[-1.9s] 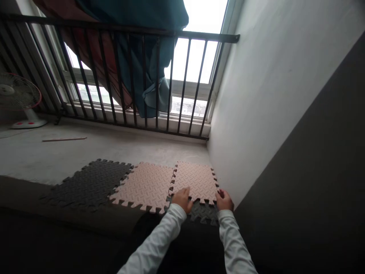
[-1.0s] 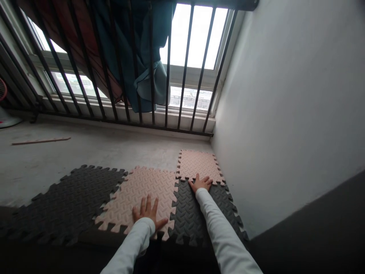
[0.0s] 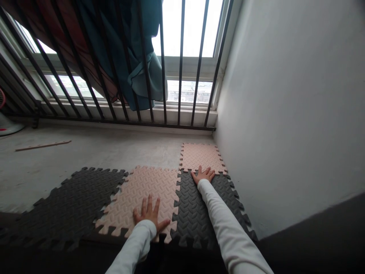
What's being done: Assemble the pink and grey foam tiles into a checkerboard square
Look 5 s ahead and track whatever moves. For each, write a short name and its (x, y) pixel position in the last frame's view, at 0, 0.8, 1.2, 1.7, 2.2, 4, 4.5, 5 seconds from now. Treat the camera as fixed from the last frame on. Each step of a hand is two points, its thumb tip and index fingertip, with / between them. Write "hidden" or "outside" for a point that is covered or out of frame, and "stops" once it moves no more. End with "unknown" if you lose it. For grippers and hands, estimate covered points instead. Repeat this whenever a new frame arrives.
grey foam tile: (73, 205) (73, 205) (73, 205) (73, 205) (73, 205) (161, 155) stops
right hand: (191, 171)/(202, 166) (203, 174)/(214, 170) (182, 174)/(188, 169) (177, 178)/(182, 170) (201, 200)/(210, 182) (204, 202)/(206, 181) stops

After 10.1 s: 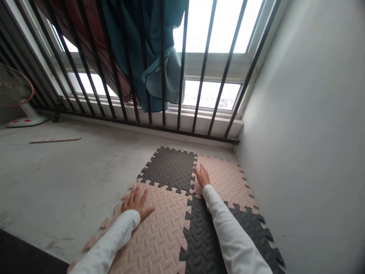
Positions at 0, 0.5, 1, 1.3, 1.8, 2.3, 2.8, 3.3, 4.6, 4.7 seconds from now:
pink foam tile: (148, 230) (148, 230) (148, 230) (148, 230) (148, 230) (148, 230) (148, 230) (148, 230) (132, 244) (131, 244)
left hand: (152, 207)/(145, 190) (165, 249)/(168, 233) outside outside outside outside outside outside outside outside
right hand: (195, 168)/(200, 164) outside outside outside outside outside outside outside outside outside

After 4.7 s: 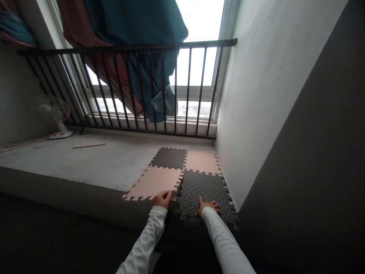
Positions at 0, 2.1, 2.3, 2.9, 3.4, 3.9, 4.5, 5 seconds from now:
pink foam tile: (156, 183) (87, 254) (94, 244) (62, 209) (145, 190) (147, 188) stops
right hand: (192, 215)/(202, 198) (160, 206)/(161, 203) (167, 198)/(166, 195) (179, 194)/(179, 190) (202, 194)/(201, 191) stops

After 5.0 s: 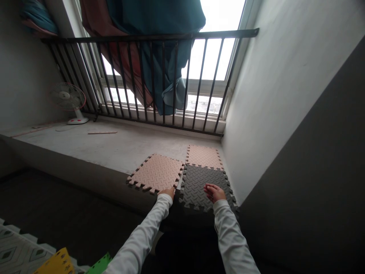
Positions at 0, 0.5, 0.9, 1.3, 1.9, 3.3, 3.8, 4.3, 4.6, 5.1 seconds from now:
pink foam tile: (204, 157) (204, 157) (204, 157) (204, 157) (204, 157) (210, 150) (186, 131) (133, 164) (129, 164) (130, 164)
pink foam tile: (157, 174) (157, 173) (157, 174) (152, 172) (133, 164) (154, 159) (154, 159) hidden hidden hidden
left hand: (174, 194)/(174, 191) (175, 193)/(175, 191) (176, 195)/(175, 192) (168, 194)/(169, 190) (144, 182)/(146, 179) (193, 154)/(193, 152) (163, 131)/(163, 127) (119, 172)/(119, 168) (145, 183)/(151, 181) (140, 185)/(146, 182)

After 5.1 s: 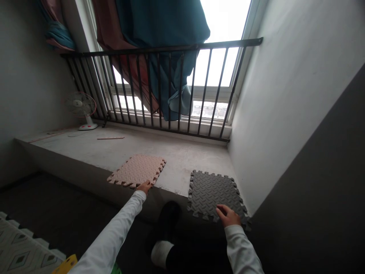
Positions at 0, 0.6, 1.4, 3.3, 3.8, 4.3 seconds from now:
grey foam tile: (217, 196) (217, 196) (217, 196) (214, 191) (182, 168) (141, 172)
left hand: (147, 191)/(153, 188) (143, 192)/(149, 191) (149, 192)/(150, 189) (196, 198)/(198, 202) (158, 171)/(162, 169) (135, 183)/(136, 178)
right hand: (217, 208)/(215, 206) (214, 210)/(212, 208) (214, 211)/(212, 209) (244, 217)/(244, 216) (224, 209)/(222, 208) (212, 202)/(210, 200)

